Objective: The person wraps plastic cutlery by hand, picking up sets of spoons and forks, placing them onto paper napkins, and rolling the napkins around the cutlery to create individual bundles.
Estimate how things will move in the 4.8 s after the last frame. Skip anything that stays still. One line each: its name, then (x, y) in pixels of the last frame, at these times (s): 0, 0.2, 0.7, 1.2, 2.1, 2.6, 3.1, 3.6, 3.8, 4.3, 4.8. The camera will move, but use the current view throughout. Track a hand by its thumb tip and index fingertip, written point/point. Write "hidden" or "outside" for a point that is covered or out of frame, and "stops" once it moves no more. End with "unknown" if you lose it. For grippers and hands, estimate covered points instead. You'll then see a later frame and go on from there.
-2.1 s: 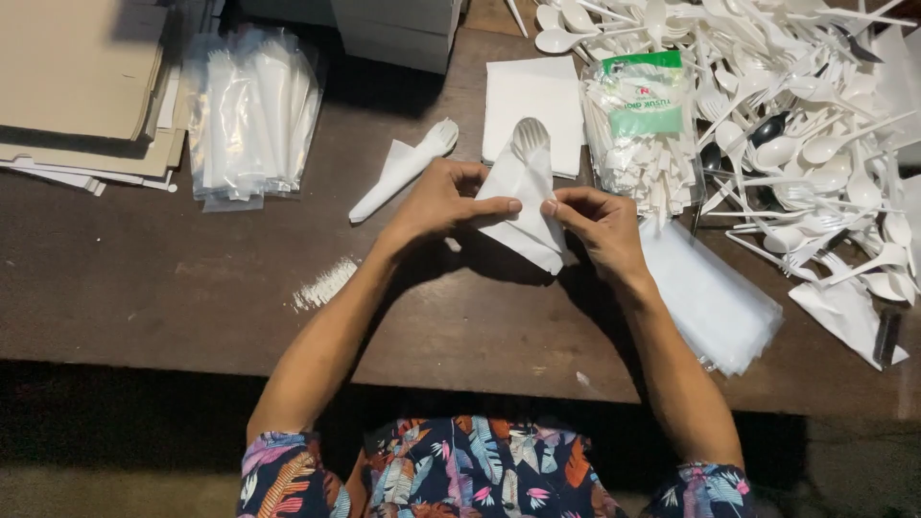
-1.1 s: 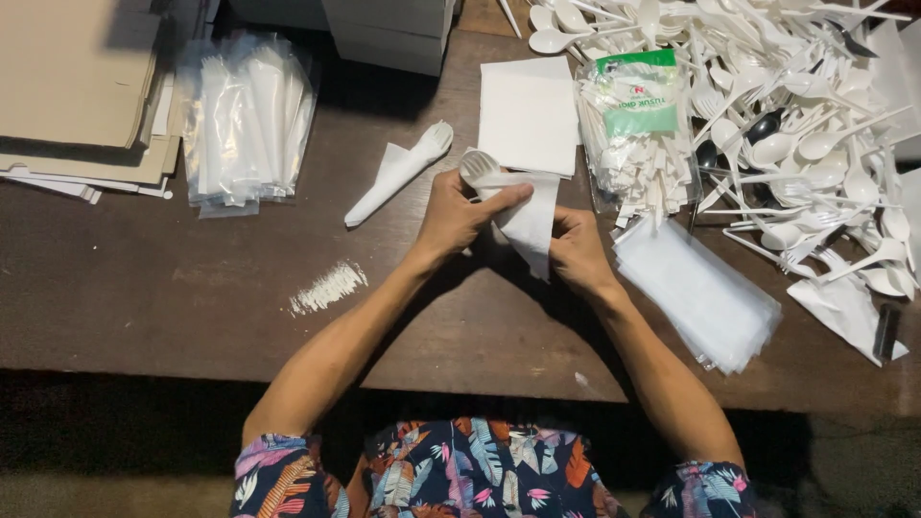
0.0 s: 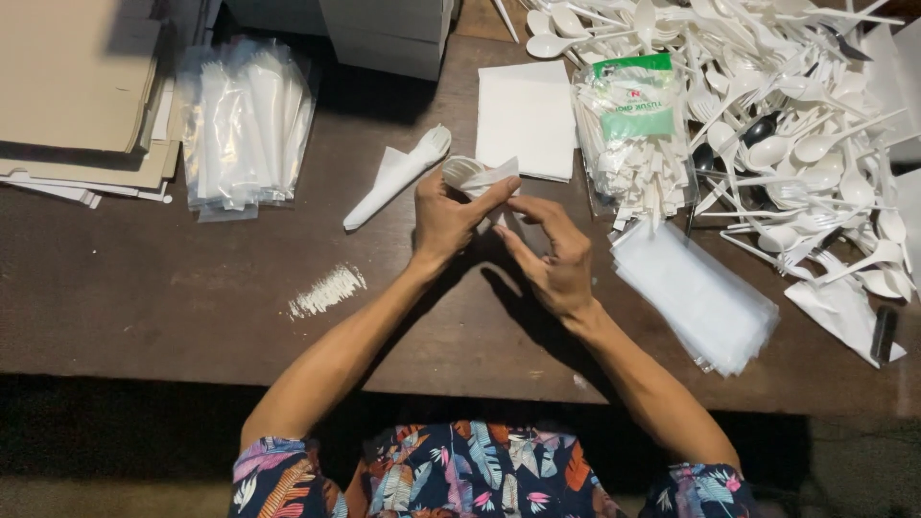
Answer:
napkin-wrapped spoon and fork bundle: (489, 196) (490, 198) (502, 224) (526, 207) (511, 214) (492, 233) (442, 192) (423, 186) (420, 186) (423, 193) (442, 180)
left hand: (512, 184)/(487, 182) (523, 191)/(494, 180) (536, 213)/(502, 180) (524, 198)/(509, 181) (537, 198)/(520, 193) (520, 239)/(497, 170) (435, 208)/(440, 202) (413, 202)/(424, 194) (407, 201)/(419, 195) (459, 205)/(450, 198) (634, 248)/(600, 226)
right hand: (500, 229)/(511, 203) (504, 225)/(508, 206) (501, 236)/(500, 221) (520, 212)/(520, 195) (507, 237)/(510, 209) (508, 215)/(511, 193) (451, 174)/(468, 155) (433, 169)/(457, 153) (433, 175)/(453, 170) (493, 183)/(497, 167) (660, 248)/(672, 229)

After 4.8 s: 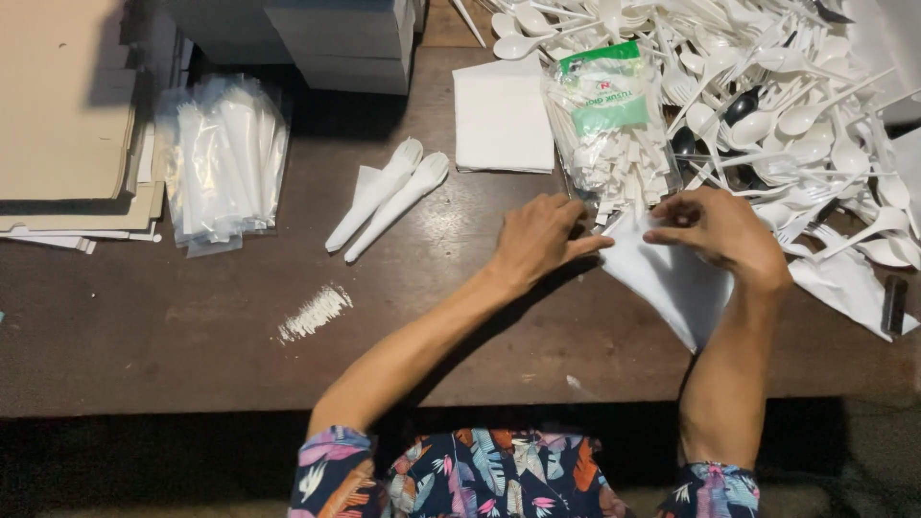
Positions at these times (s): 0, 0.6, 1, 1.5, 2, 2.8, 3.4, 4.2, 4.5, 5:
white paper napkin: hidden hidden hidden hidden (509, 113) (515, 117) (520, 124) (494, 103) (505, 190) (495, 257)
white paper napkin: hidden hidden hidden hidden hidden (516, 121) (522, 128) (519, 129) (513, 198) (498, 198)
left hand: (613, 246)/(579, 226) (631, 234)/(607, 231) (646, 249)/(606, 228) (562, 182)/(533, 177) (476, 158)/(476, 153) (493, 113)/(489, 105) (507, 105)/(492, 93) (456, 44)/(473, 44) (449, 119)/(464, 139) (480, 238)/(463, 211)
right hand: (642, 242)/(654, 221) (677, 232)/(686, 208) (808, 143)/(793, 120) (535, 155)/(537, 143) (580, 169)/(583, 142) (557, 109)/(549, 89) (556, 118)/(557, 65) (547, 150)/(534, 112) (567, 148)/(529, 151) (534, 181)/(541, 209)

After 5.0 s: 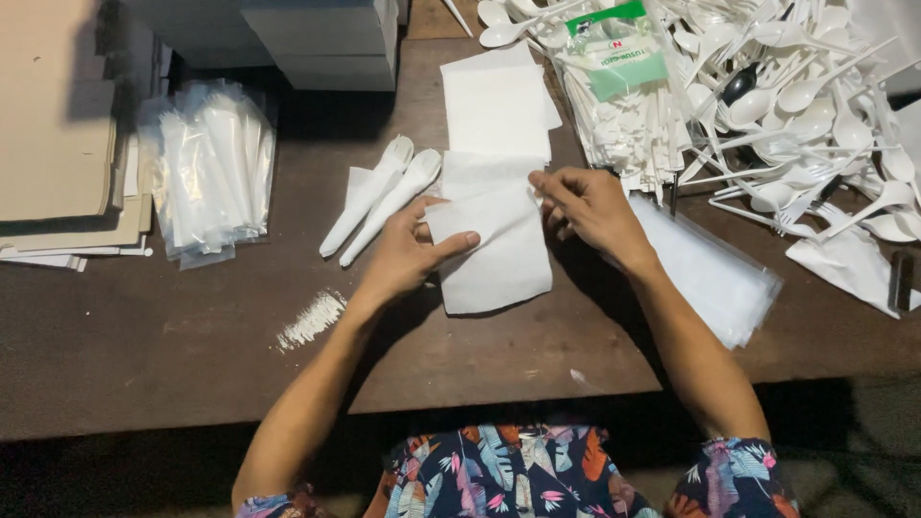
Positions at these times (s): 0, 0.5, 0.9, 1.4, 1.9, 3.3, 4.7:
white paper napkin: (494, 256) (503, 280) (502, 274) (507, 278) (508, 289) stops
white paper napkin: (494, 194) (492, 192) (514, 122) stops
white plastic spoon: hidden hidden hidden hidden hidden (870, 145) (903, 149)
left hand: (477, 238)/(459, 211) (467, 252)/(464, 235) (466, 242)/(462, 213) (505, 271)/(494, 219) (510, 333)/(496, 232) (804, 197)/(783, 177) (797, 117)/(797, 100)
right hand: (529, 176)/(538, 205) (530, 162)/(533, 154) (547, 65)/(546, 55) (505, 227)/(493, 193) (555, 269)/(547, 223) (857, 143)/(854, 145) outside/(869, 162)

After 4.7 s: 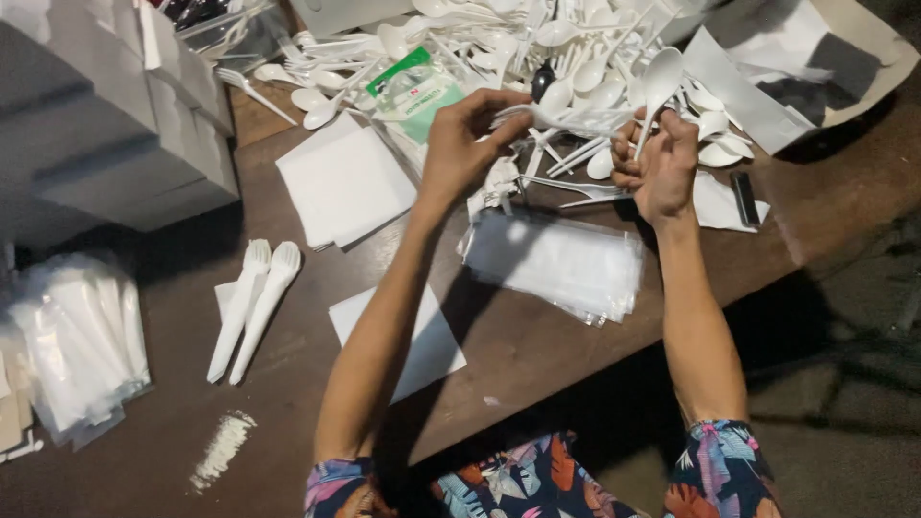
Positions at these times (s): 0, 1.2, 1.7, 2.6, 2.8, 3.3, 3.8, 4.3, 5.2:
white paper napkin: (400, 340) (400, 340) (400, 340) (387, 351) (373, 363) (390, 350) (388, 356) (393, 350) (370, 321)
white plastic spoon: (652, 104) (360, 276) (370, 333) (386, 329) (374, 330) (386, 333) (374, 328) (373, 327) (360, 297)
white plastic fork: (554, 121) (354, 274) (368, 331) (382, 328) (371, 329) (383, 332) (370, 327) (369, 325) (359, 297)
left hand: (533, 118)/(532, 102) (341, 278)/(327, 255) (347, 324)/(347, 304) (349, 320)/(343, 299) (349, 320)/(341, 299) (348, 321)/(339, 300) (350, 319)/(344, 300) (360, 332)/(346, 298) (360, 315)/(279, 242)
right hand: (669, 115)/(639, 120) (392, 286)/(386, 269) (386, 347)/(399, 330) (387, 324)/(379, 299) (371, 362)/(353, 344) (383, 291)/(382, 287) (387, 351)/(387, 343) (390, 351)/(390, 346) (378, 310)/(387, 301)

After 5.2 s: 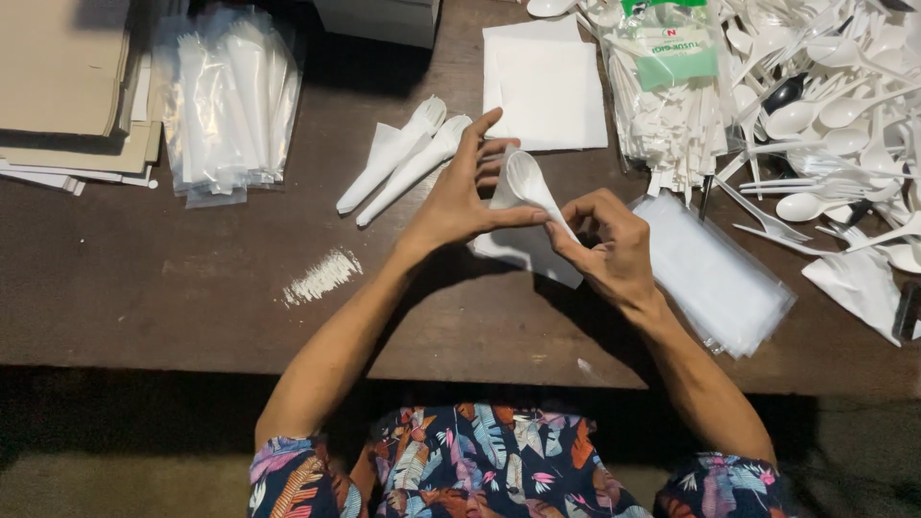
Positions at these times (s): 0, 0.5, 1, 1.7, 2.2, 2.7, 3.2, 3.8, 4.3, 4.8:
white paper napkin: (530, 233) (531, 237) (533, 228) (566, 187) (549, 214) (570, 177) (575, 194) (565, 209) (533, 176) (535, 184)
white plastic spoon: (541, 206) (540, 202) (548, 194) (572, 172) (557, 188) (590, 156) (566, 175) (550, 187) (513, 169) (520, 181)
white plastic fork: (540, 206) (538, 202) (547, 194) (571, 173) (555, 189) (590, 157) (565, 176) (548, 188) (511, 171) (519, 182)
left hand: (539, 223)/(493, 110) (556, 217)/(542, 191) (554, 221)/(543, 190) (536, 170)/(549, 159) (552, 211)/(559, 174) (561, 213)/(544, 170) (601, 247)/(609, 213) (571, 201)/(538, 168) (524, 161)/(501, 143) (539, 172)/(513, 156)
right hand: (545, 227)/(560, 223) (550, 232)/(553, 207) (553, 223)/(552, 209) (569, 195)/(571, 179) (558, 212)/(555, 198) (587, 181)/(592, 170) (564, 221)/(571, 215) (543, 231)/(559, 229) (590, 187)/(553, 200) (561, 212)/(580, 187)

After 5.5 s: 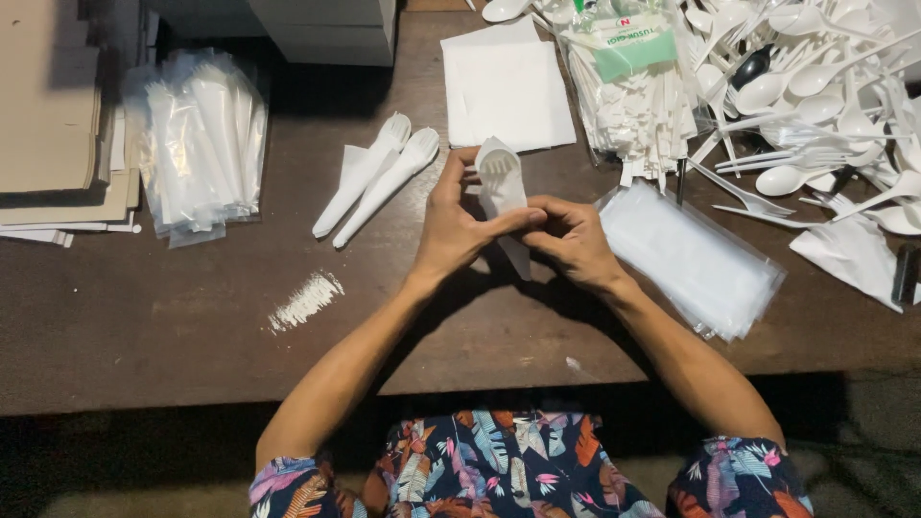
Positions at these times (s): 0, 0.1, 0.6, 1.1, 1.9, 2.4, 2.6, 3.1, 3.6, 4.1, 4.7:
white paper napkin: (505, 209) (514, 202) (520, 195) (526, 194) (518, 199) (472, 163) (401, 129) (330, 144) (331, 153) stops
white plastic spoon: (505, 203) (516, 196) (520, 190) (526, 188) (523, 194) (478, 160) (407, 124) (334, 137) (335, 146) stops
white plastic fork: (505, 204) (516, 197) (520, 191) (526, 190) (523, 196) (478, 160) (407, 124) (334, 137) (335, 146) stops
left hand: (533, 215)/(495, 159) (529, 210)/(500, 154) (518, 191)/(498, 175) (522, 188)/(510, 171) (527, 213)/(529, 193) (467, 192)/(466, 167) (389, 152)/(383, 124) (317, 157)/(313, 149) (317, 161)/(310, 158) (308, 151)/(287, 133) (475, 181)/(489, 149)
right hand: (517, 233)/(513, 212) (519, 222)/(514, 204) (513, 214)/(515, 195) (514, 211)/(518, 190) (538, 200)/(549, 161) (491, 147)/(506, 125) (417, 106)/(428, 84) (329, 126)/(351, 89) (331, 130)/(341, 105) (356, 116)/(361, 97) (533, 164)/(528, 144)

